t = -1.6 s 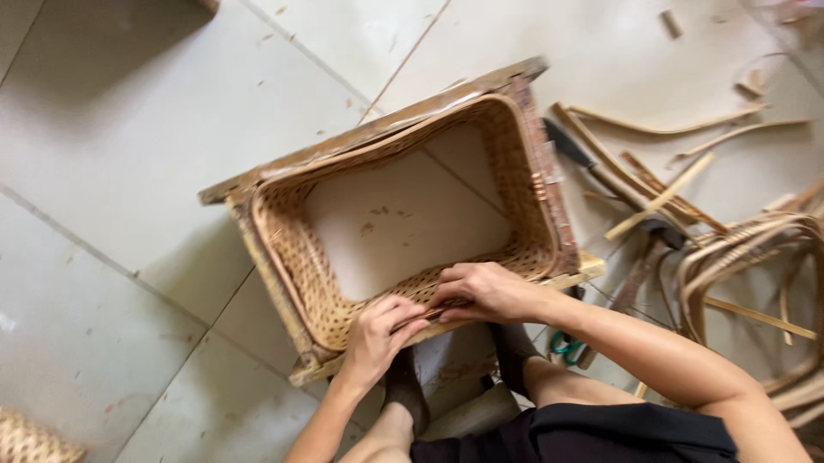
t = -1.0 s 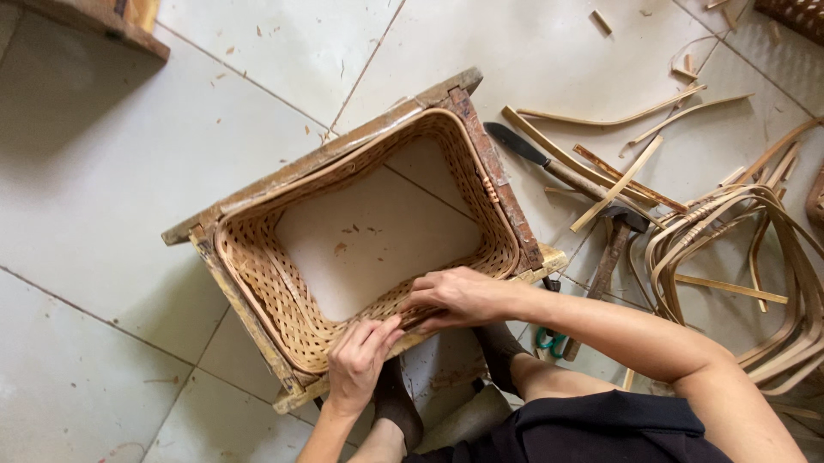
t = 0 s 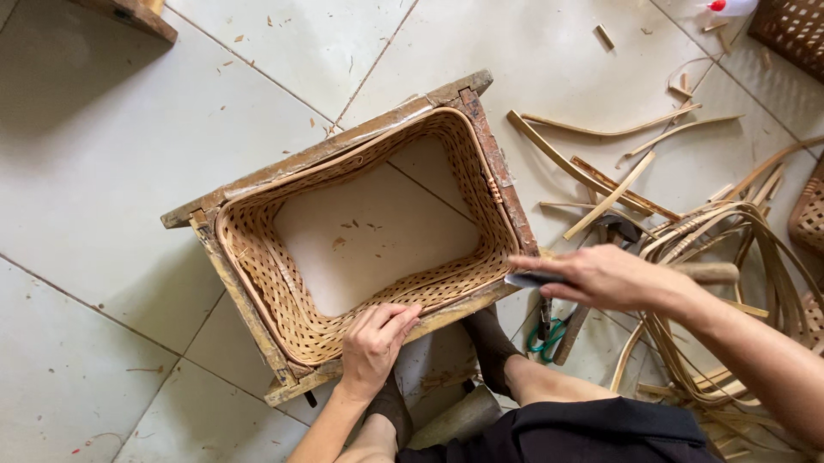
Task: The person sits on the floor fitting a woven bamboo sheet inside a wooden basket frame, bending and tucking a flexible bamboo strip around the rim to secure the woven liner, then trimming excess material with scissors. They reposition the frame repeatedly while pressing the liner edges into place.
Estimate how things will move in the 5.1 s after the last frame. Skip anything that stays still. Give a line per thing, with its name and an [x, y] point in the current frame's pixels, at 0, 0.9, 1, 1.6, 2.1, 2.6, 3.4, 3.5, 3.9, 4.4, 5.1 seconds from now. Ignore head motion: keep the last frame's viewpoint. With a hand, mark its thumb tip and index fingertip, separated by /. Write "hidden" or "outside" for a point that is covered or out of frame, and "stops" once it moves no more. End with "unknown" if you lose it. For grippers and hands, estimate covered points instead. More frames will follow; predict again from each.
knife with dark blade and wooden handle: [618, 274] [615, 284] [630, 284] [536, 204] [511, 196] [511, 196] [511, 196] [511, 196] [511, 196] [511, 196] [549, 220]
left hand: [416, 322]/[416, 306] [419, 320]/[417, 305] [422, 317]/[419, 304] [337, 157]/[339, 147] [340, 155]/[341, 154] [343, 151]/[340, 148] [233, 210]/[174, 210] [235, 210]/[189, 206] [237, 209]/[206, 198] [284, 278]/[255, 262] [348, 390]/[365, 373]
right hand: [542, 289]/[505, 253] [541, 296]/[508, 262] [548, 290]/[514, 254] [529, 137]/[536, 110] [486, 134]/[462, 76] [492, 130]/[464, 74] [364, 161]/[330, 148] [344, 162]/[319, 155] [339, 159]/[319, 154] [388, 210]/[365, 189] [534, 195]/[541, 175]

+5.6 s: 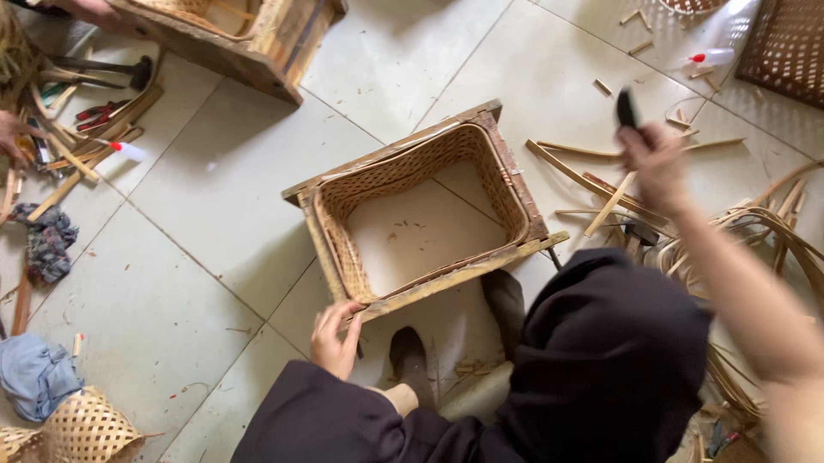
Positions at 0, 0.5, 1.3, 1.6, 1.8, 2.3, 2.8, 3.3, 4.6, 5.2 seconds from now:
knife with dark blade and wooden handle: [644, 152] [427, 306] [394, 303] [425, 318] [423, 314] [424, 330] [426, 314] [627, 237] hidden [450, 235]
long bent bamboo rim strip: hidden hidden hidden hidden hidden hidden hidden hidden [678, 80] [496, 93]
left hand: [364, 321]/[359, 306] [372, 319]/[372, 295] [370, 316]/[369, 295] [364, 310]/[370, 296] [364, 311]/[370, 295] [370, 321]/[369, 298] [366, 325]/[367, 300] [434, 309]/[437, 278] [403, 280]/[401, 262] [379, 298]/[376, 289]
right hand: [615, 131]/[615, 133] [406, 299]/[395, 279] [383, 304]/[385, 292] [385, 314]/[391, 297] [384, 312]/[385, 295] [383, 320]/[379, 295] [396, 318]/[396, 297] [607, 194]/[606, 189] [513, 265]/[481, 245] [422, 294]/[401, 285]

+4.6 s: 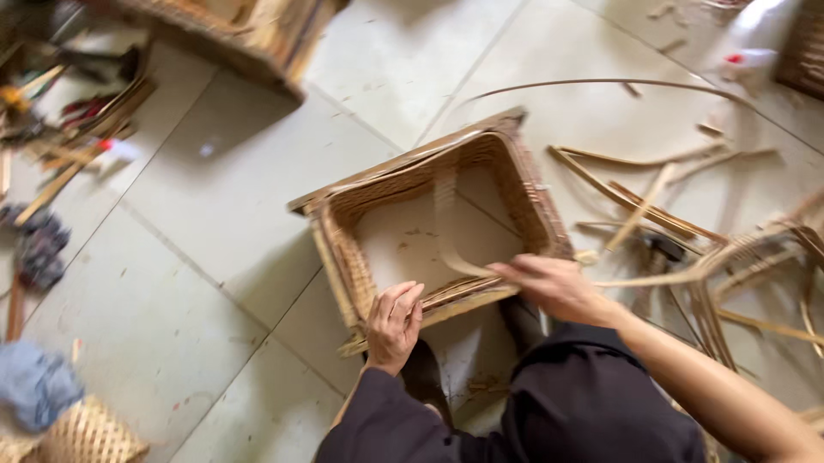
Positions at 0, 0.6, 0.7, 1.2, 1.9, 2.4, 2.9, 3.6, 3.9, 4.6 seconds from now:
long bent bamboo rim strip: [734, 100] [523, 102] [517, 100] [512, 112] [494, 100] [491, 116] [493, 114] [502, 128] stops
left hand: [419, 302]/[418, 285] [392, 316]/[388, 307] [399, 325]/[387, 309] [414, 339]/[392, 313] [410, 345]/[390, 323] [408, 350]/[389, 327] [409, 343]/[386, 322] [409, 342]/[386, 320] [409, 342]/[385, 319] [412, 336]/[387, 317]
right hand: [534, 287]/[502, 266] [437, 313]/[415, 302] [431, 311]/[409, 304] [429, 310]/[417, 308] [519, 138]/[530, 140] [524, 151]/[529, 153] [566, 285]/[527, 237] [515, 283]/[509, 271] [496, 287]/[492, 280] [473, 297]/[466, 287]

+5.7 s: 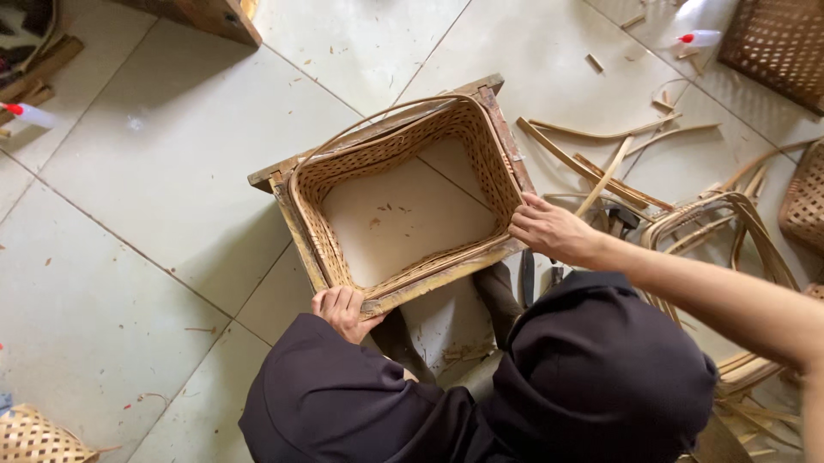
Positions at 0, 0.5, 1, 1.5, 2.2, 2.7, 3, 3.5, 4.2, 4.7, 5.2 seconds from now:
long bent bamboo rim strip: [472, 99] [472, 93] [472, 94] [471, 99] [473, 109] [472, 106] [476, 108] [477, 113] [482, 113] [485, 106] [481, 111]
left hand: [386, 313]/[361, 295] [387, 301]/[362, 287] [388, 308]/[375, 288] [390, 318]/[368, 290] [311, 219]/[290, 224] [342, 191]/[333, 174] [392, 168]/[403, 144] [411, 173]/[411, 165] [413, 164]/[408, 164] [418, 156]/[411, 156] [439, 151]/[398, 121]
right hand: [535, 238]/[512, 222] [526, 228]/[517, 220] [511, 239]/[515, 221] [388, 119]/[376, 111] [417, 175]/[405, 166] [409, 171]/[395, 159] [451, 149]/[448, 126] [521, 173]/[514, 159] [514, 162]/[526, 162] [542, 250]/[518, 229] [425, 297]/[433, 284]

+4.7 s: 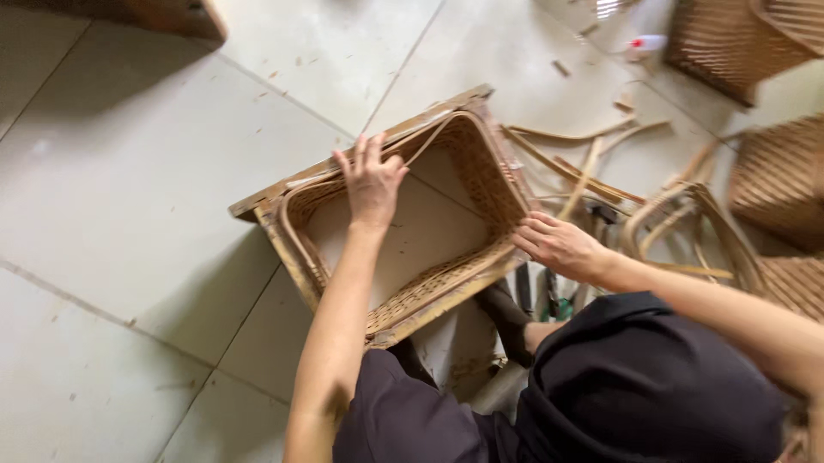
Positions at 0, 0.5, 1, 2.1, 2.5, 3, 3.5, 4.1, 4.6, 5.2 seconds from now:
long bent bamboo rim strip: [463, 113] [463, 120] [458, 123] [457, 117] [456, 116] [456, 111] [461, 112] [459, 126] [456, 135] [450, 142]
left hand: [402, 168]/[395, 168] [424, 162]/[380, 133] [419, 162]/[377, 145] [284, 234]/[265, 244] [288, 234]/[268, 242] [321, 284]/[296, 261] [335, 284]/[296, 258] [442, 326]/[438, 291] [438, 331]/[434, 299] [452, 319]/[435, 287]
right hand: [536, 253]/[512, 235] [426, 313]/[431, 297] [415, 304]/[425, 290] [377, 172]/[377, 167] [375, 172]/[377, 163] [310, 268]/[315, 261] [365, 250]/[358, 246] [526, 185]/[516, 184] [530, 190]/[520, 190] [544, 208]/[535, 207]

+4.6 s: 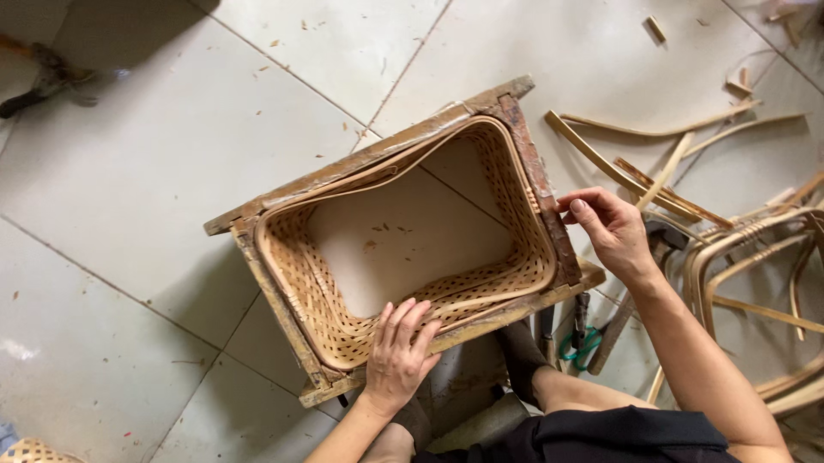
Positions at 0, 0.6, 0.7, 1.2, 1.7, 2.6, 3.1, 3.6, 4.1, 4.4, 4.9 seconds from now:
long bent bamboo rim strip: [491, 120] [484, 126] [483, 126] [485, 128] [466, 139] [432, 137] [474, 126] [493, 111] stops
green-handled scissors: [581, 342] [581, 342] [581, 342] [581, 342] [581, 342] [581, 342] [607, 358] [681, 339] [547, 309] [546, 308] [526, 306]
hammer with wooden handle: [627, 306] [627, 306] [627, 306] [627, 306] [650, 306] [664, 293] stops
left hand: [440, 355]/[437, 323] [453, 350]/[438, 312] [453, 342]/[441, 304] [466, 358]/[446, 307] [436, 337]/[434, 320] [401, 343]/[410, 316] [433, 322]/[440, 301] [461, 319]/[463, 292] [462, 309]/[458, 291] stops
right hand: [575, 204]/[564, 200] [593, 222]/[583, 219] [600, 223]/[589, 219] [601, 226]/[591, 222] [675, 239]/[674, 232] [580, 369]/[592, 348] [595, 372]/[613, 357] [666, 352]/[682, 335] [553, 321]/[554, 273] [555, 316]/[553, 273] [532, 315]/[532, 280]

